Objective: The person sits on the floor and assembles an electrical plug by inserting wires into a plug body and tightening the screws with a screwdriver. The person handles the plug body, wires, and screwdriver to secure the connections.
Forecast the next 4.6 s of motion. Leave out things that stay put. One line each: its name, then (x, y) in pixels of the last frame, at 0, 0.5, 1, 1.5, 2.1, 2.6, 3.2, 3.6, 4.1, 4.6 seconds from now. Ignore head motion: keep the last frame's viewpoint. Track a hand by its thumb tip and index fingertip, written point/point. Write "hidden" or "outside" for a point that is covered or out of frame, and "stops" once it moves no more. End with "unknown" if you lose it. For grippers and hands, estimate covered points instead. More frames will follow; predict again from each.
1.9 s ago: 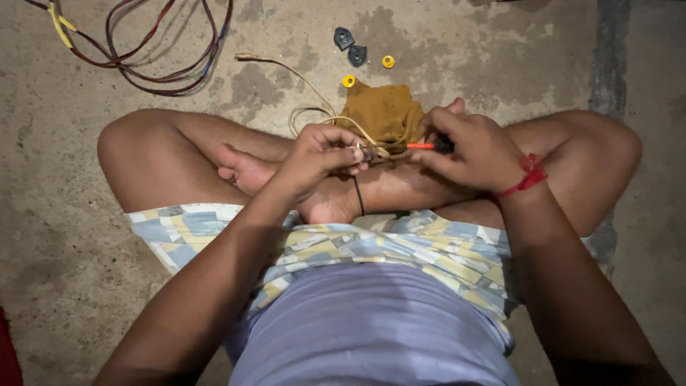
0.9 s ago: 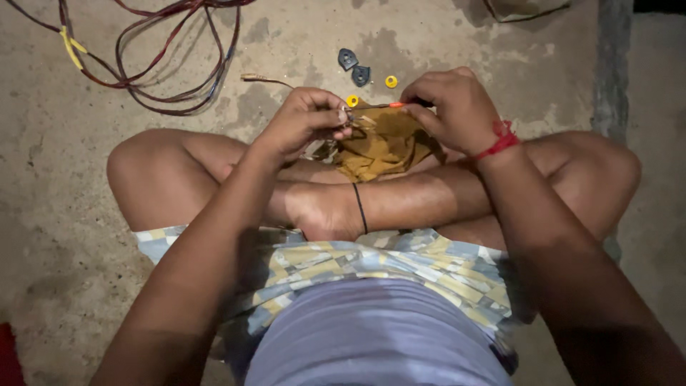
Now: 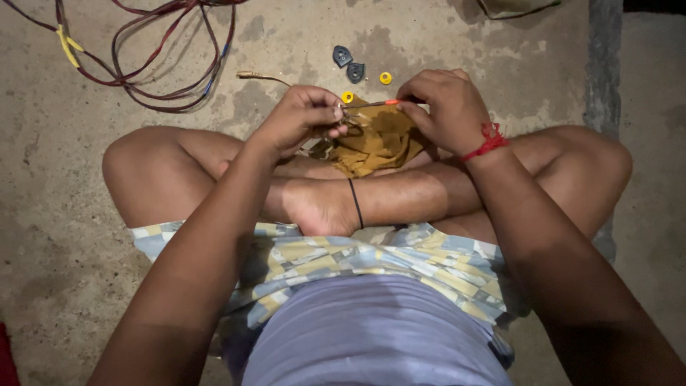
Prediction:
orange and black screwdriver: (392, 102) (392, 102) (390, 112) (396, 124) (390, 127) (394, 129) (384, 137) (386, 140) (383, 137) (377, 139)
white two-pin plug insert: (340, 112) (339, 113) (340, 121) (342, 128) (342, 131) (345, 131) (344, 137) stops
beige electrical cord: (285, 84) (285, 84) (287, 85) (296, 89) stops
left hand: (339, 113)/(343, 113) (340, 113)/(343, 113) (342, 123)/(343, 121) (341, 128)/(343, 128) (341, 133)/(347, 132) stops
right hand: (400, 107)/(403, 99) (400, 108)/(403, 98) (399, 115)/(401, 107) (397, 132)/(403, 115) (393, 131)/(395, 127) (390, 133)/(396, 122) (386, 141)/(393, 133) (388, 143)/(397, 149) (386, 143)/(392, 134) (381, 141)/(390, 135)

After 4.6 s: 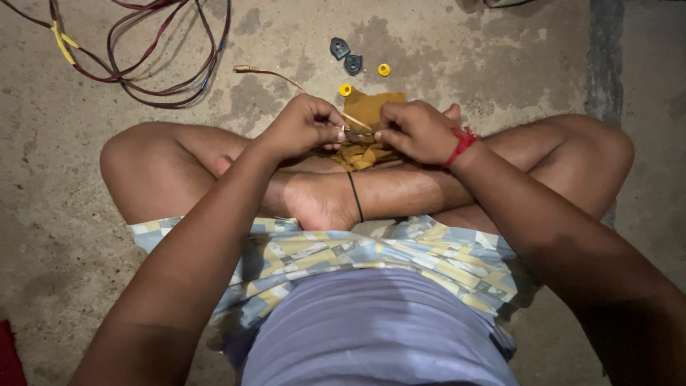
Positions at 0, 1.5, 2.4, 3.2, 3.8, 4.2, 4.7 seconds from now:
orange and black screwdriver: (375, 134) (388, 95) (413, 81) (413, 81) (408, 84) (408, 91) (393, 101)
white two-pin plug insert: (343, 134) (340, 111) (347, 113) (351, 113) (344, 112) (343, 105) (333, 94)
beige electrical cord: (297, 86) (291, 83) (288, 80) (295, 82) (296, 84) (292, 83) (281, 78)
left hand: (341, 134)/(344, 131) (333, 119)/(344, 106) (341, 118)/(345, 94) (345, 117)/(351, 101) (343, 117)/(347, 103) (342, 114)/(345, 94) (331, 94)/(334, 88)
right hand: (379, 136)/(388, 130) (398, 103)/(392, 98) (359, 116)/(361, 119) (361, 113)/(364, 108) (418, 77)/(415, 69) (417, 102)/(419, 88) (403, 110)/(396, 108)

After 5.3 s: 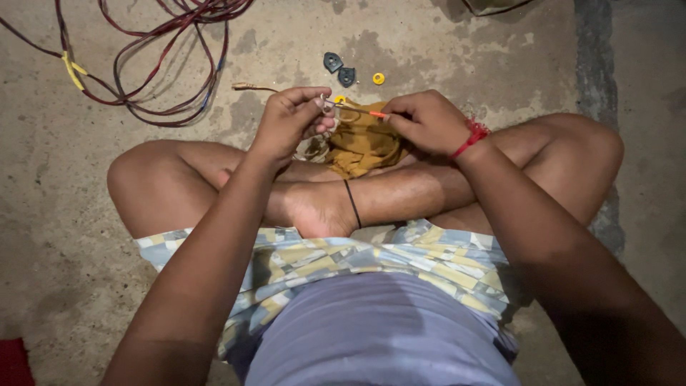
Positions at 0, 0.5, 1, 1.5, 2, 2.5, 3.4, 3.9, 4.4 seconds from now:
left hand: (320, 101)/(329, 93) (325, 107)/(332, 93) (326, 110)/(333, 95) (326, 113)/(335, 100) (327, 113)/(335, 100) (328, 113)/(337, 100) (326, 114)/(334, 104) stops
right hand: (390, 120)/(384, 115) (391, 118)/(388, 125) (391, 120)/(389, 124) (391, 121)/(390, 124) (392, 121)/(389, 121) (393, 120)/(391, 125) (384, 131)/(388, 122) (379, 125)/(389, 118) (376, 126)/(389, 121)

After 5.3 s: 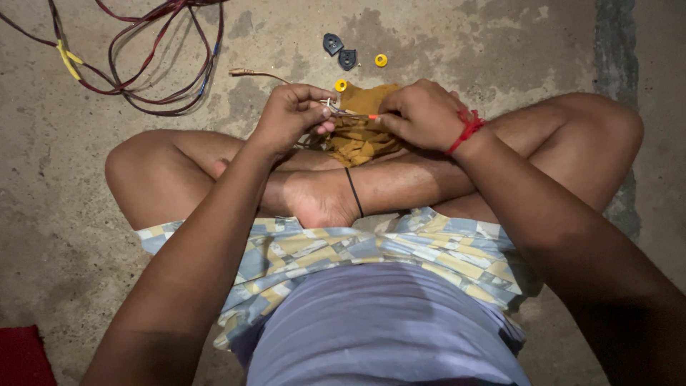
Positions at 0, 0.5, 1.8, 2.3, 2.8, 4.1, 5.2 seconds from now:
orange and black screwdriver: (374, 118) (382, 117) (409, 62) (402, 68) stops
white two-pin plug insert: (328, 105) (330, 105) (327, 86) (314, 76) (324, 84) (335, 93) (335, 95)
black plug casing half: (347, 59) (347, 59) (347, 59) (347, 59) (344, 58) (333, 104) (337, 105)
beige electrical cord: (283, 80) (282, 83) (271, 76) (260, 71) (266, 72) (276, 76) (275, 79)
left hand: (327, 108)/(336, 97) (329, 112)/(335, 99) (323, 95)/(325, 71) (307, 83)/(311, 57) (315, 91)/(325, 65) (325, 97)/(333, 81) (331, 106)/(330, 82)
right hand: (383, 121)/(384, 115) (382, 122)/(388, 118) (417, 72)/(418, 69) (359, 58)/(361, 46) (349, 68)/(357, 56) (346, 102)/(344, 90) (349, 94)/(344, 88)

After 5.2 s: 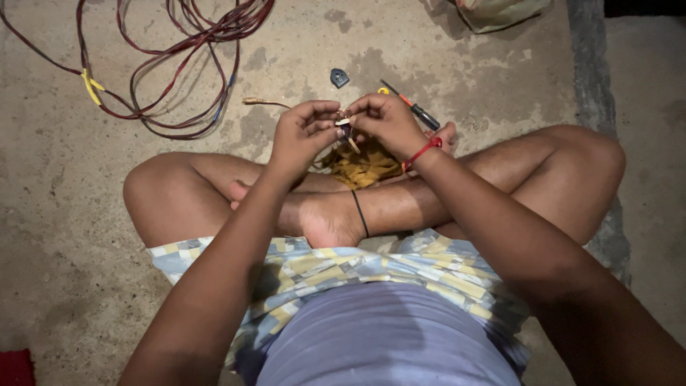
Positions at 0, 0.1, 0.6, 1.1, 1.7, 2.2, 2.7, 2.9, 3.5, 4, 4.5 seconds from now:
left hand: (338, 132)/(337, 110) (339, 134)/(338, 114) (340, 131)/(339, 113) (341, 132)/(334, 99) (344, 132)/(336, 100) (333, 121)/(326, 107) (338, 130)/(338, 121) (339, 128)/(339, 124) (328, 118)/(332, 125) (330, 119)/(335, 124) (332, 122)/(337, 126)

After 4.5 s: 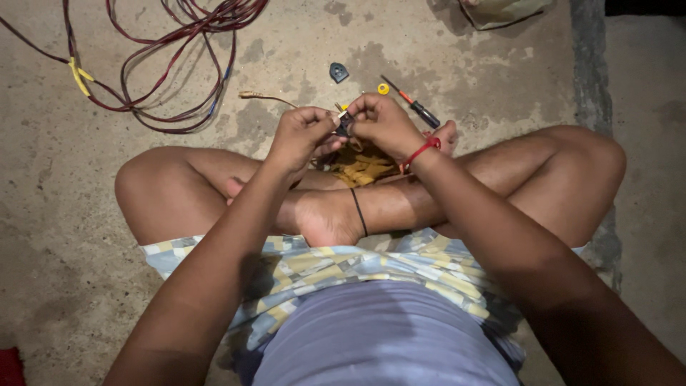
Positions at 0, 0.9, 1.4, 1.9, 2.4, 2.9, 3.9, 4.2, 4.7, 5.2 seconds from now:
black plug casing half: (339, 72) (339, 72) (339, 72) (339, 72) (339, 72) (339, 72) (344, 66) (347, 63) (365, 104) (347, 123)
right hand: (351, 127)/(350, 115) (348, 127)/(347, 123) (352, 122)/(355, 122) (356, 123)/(353, 122) (351, 125)/(350, 113) (353, 127)/(351, 119) (365, 79)/(341, 62) (357, 67)/(349, 56) (368, 115)/(360, 101) (348, 136)/(349, 113)

